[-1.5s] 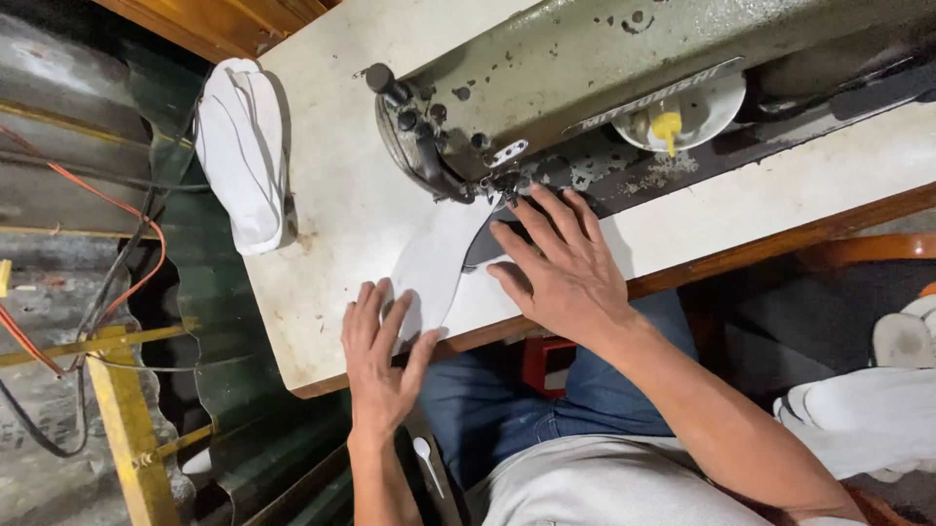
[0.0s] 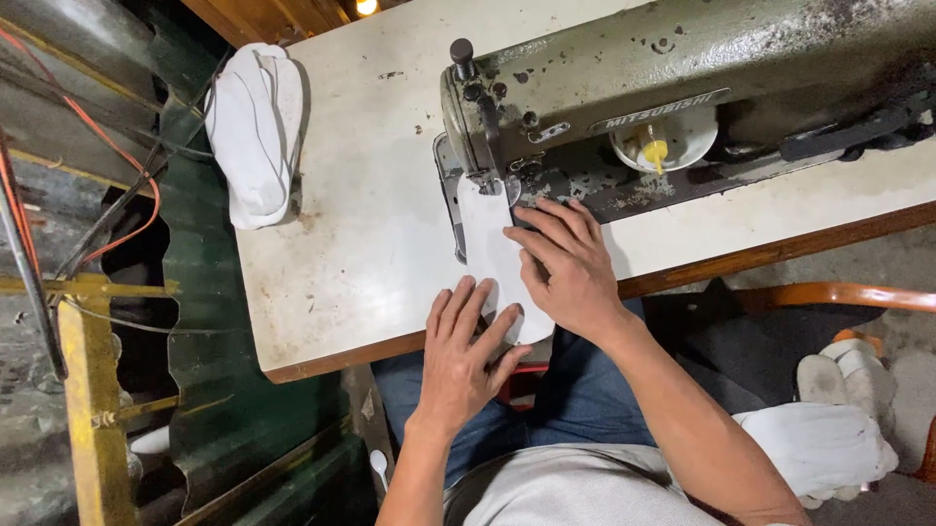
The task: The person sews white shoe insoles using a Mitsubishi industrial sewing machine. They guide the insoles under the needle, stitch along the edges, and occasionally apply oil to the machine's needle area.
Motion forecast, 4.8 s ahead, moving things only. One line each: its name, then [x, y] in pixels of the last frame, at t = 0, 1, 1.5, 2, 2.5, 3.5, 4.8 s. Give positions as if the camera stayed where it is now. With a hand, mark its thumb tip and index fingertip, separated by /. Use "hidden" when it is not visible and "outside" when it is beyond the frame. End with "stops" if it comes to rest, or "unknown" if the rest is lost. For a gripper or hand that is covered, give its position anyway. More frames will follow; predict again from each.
white shoe insole: [496, 260] [496, 244] [490, 235] [491, 227] [489, 219] [484, 209] [481, 202]
left hand: [530, 344]/[520, 308] [520, 323]/[504, 285] [515, 315]/[501, 278] [510, 308]/[498, 273] [502, 298]/[494, 264] [489, 284]/[479, 247] [489, 266]/[469, 229]

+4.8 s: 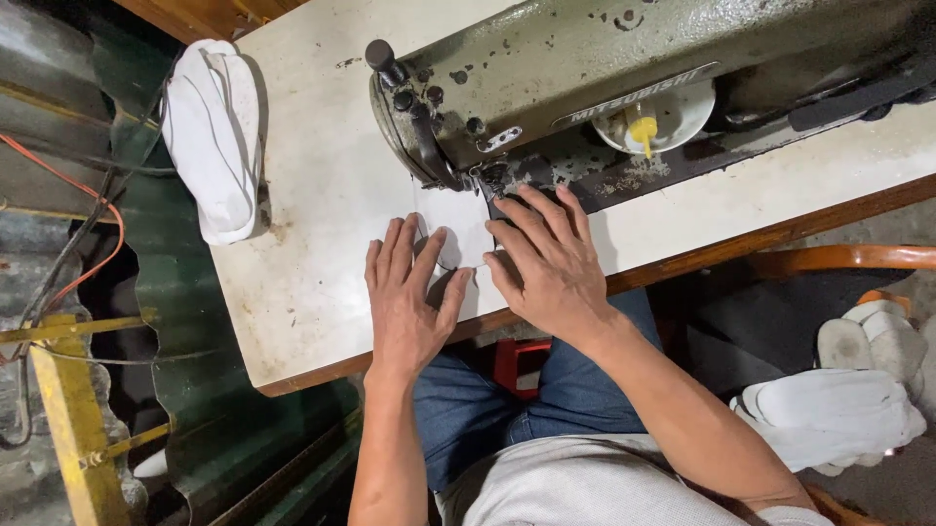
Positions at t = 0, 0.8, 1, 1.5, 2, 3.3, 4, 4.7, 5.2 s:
white shoe insole: [450, 205] [453, 202] [453, 201] [457, 204] [453, 203] [443, 197] [440, 190] [394, 187] [435, 241]
left hand: [468, 271]/[443, 233] [464, 260]/[438, 224] [464, 257]/[437, 221] [421, 220]/[415, 191] [415, 177]/[413, 132] [429, 167]/[423, 141] [425, 168]/[410, 139] [419, 223]/[389, 193] [444, 283]/[412, 254]
right hand: [483, 253]/[487, 227] [482, 252]/[488, 225] [482, 251]/[489, 227] [486, 252]/[490, 226] [486, 249]/[491, 223] [478, 259]/[482, 222] [476, 259]/[475, 217] [486, 255]/[488, 220] [548, 327]/[543, 298]

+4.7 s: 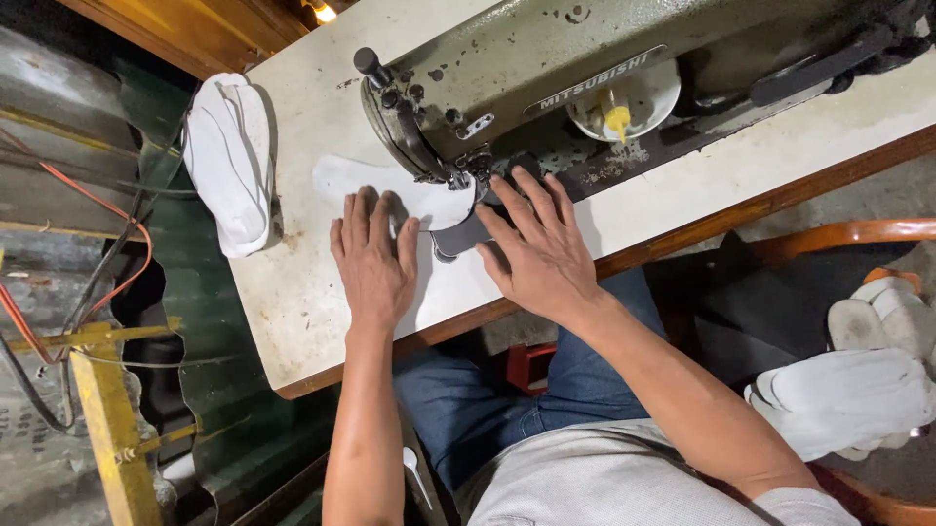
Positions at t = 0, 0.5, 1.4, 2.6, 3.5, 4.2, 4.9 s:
white shoe insole: [392, 190] [432, 236] [440, 249] [482, 241] [479, 231] [469, 226] [473, 226]
white shoe insole: hidden [875, 400] [861, 387] [856, 391] [840, 383] [841, 378] [846, 387]
left hand: [417, 221]/[388, 196] [443, 275]/[411, 250] [436, 327]/[410, 299] [505, 322]/[506, 310] [490, 312]/[485, 296] [479, 308]/[475, 289] [481, 301]/[475, 282]
right hand: [478, 244]/[479, 211] [544, 311]/[535, 282] [758, 382]/[798, 370] [768, 383]/[786, 361] [843, 386]/[850, 384] [792, 385]/[867, 404] [783, 383]/[870, 400]

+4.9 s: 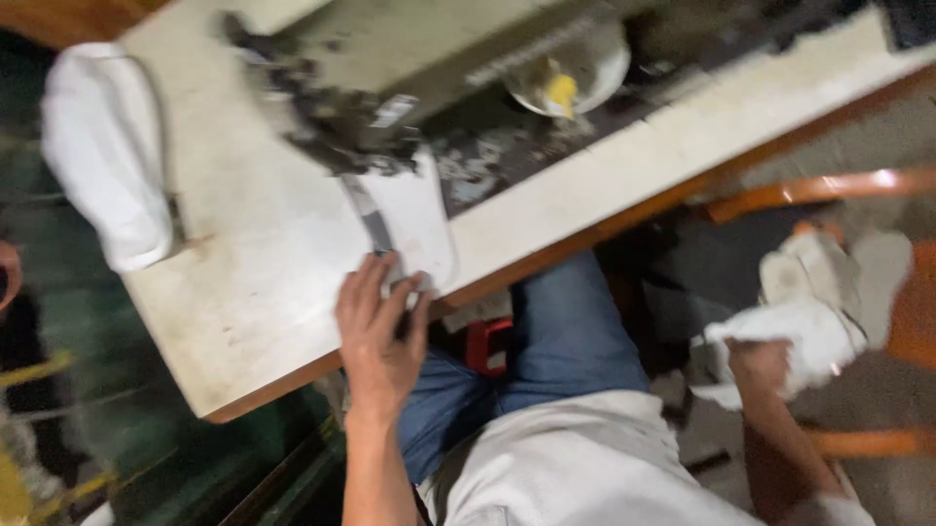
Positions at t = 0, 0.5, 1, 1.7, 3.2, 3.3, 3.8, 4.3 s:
white shoe insole: [411, 213] [428, 187] [429, 184] [391, 188] [366, 191] [369, 190] stops
white shoe insole: [778, 333] [796, 327] [796, 327] [770, 320] [416, 332] [420, 333] [441, 351] [438, 338]
left hand: [428, 296]/[418, 276] [435, 272]/[436, 266] [434, 267]/[430, 256] [401, 263]/[399, 248] [382, 287]/[402, 250] [385, 292]/[399, 253] [426, 303]/[414, 261] [423, 293]/[414, 255]
right hand: [724, 334]/[798, 342] [733, 334]/[785, 339] [741, 331]/[799, 346] [786, 324]/[788, 336] [433, 245]/[418, 230] [430, 243]/[417, 227] stops

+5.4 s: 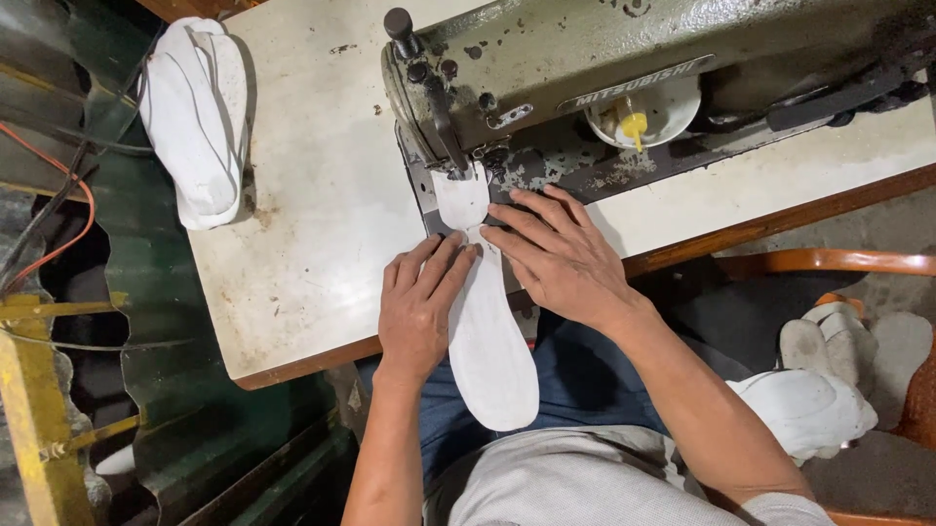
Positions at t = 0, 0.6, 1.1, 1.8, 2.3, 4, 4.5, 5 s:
white shoe insole: [459, 191] [459, 191] [459, 191] [460, 182] [375, 97] stops
white shoe insole: [487, 326] [492, 313] [510, 304] [499, 294] [498, 289] [480, 271] [481, 259] [467, 263]
left hand: [460, 277]/[478, 246] [460, 274]/[471, 239] [448, 274]/[466, 219] [433, 243]/[453, 204] [469, 240]/[444, 198] [505, 343]/[472, 264] [513, 343]/[470, 262] [458, 311]/[437, 257]
right hand: [506, 250]/[484, 238] [508, 268]/[478, 251] [516, 249]/[486, 239] [513, 238]/[483, 229] [511, 233]/[481, 222] [764, 497]/[629, 444] unknown

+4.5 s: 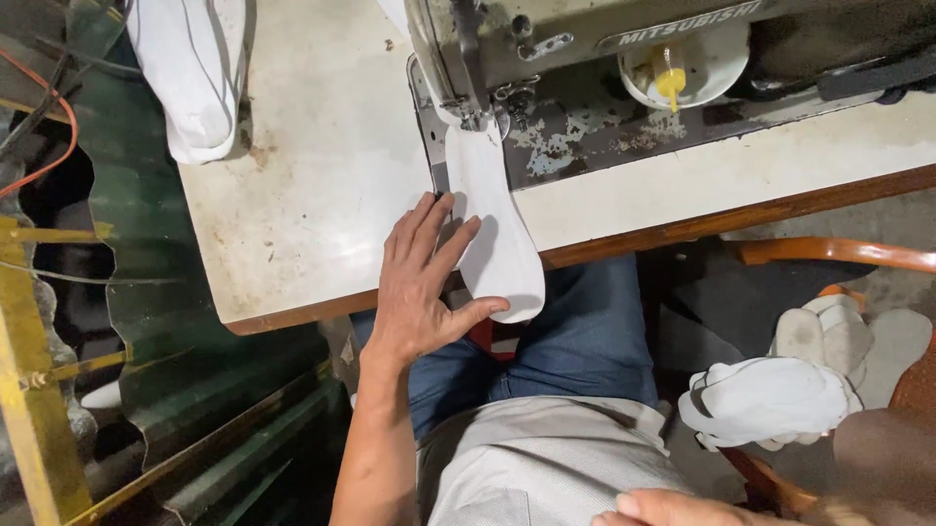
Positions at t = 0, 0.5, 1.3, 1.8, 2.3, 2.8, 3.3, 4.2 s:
white shoe insole: [396, 18] [396, 18] outside [389, 6] [317, 5] [171, 67] stops
white shoe insole: [491, 219] [478, 221] [484, 212] [486, 209] [483, 204] [480, 199] [477, 185] [476, 170]
left hand: [517, 310]/[479, 221] [463, 272]/[446, 213] [432, 79]/[418, 27] [397, 60]/[352, 29] [285, 77]/[287, 79] [313, 125]/[278, 83] [436, 116]/[433, 102] [440, 128]/[439, 115]

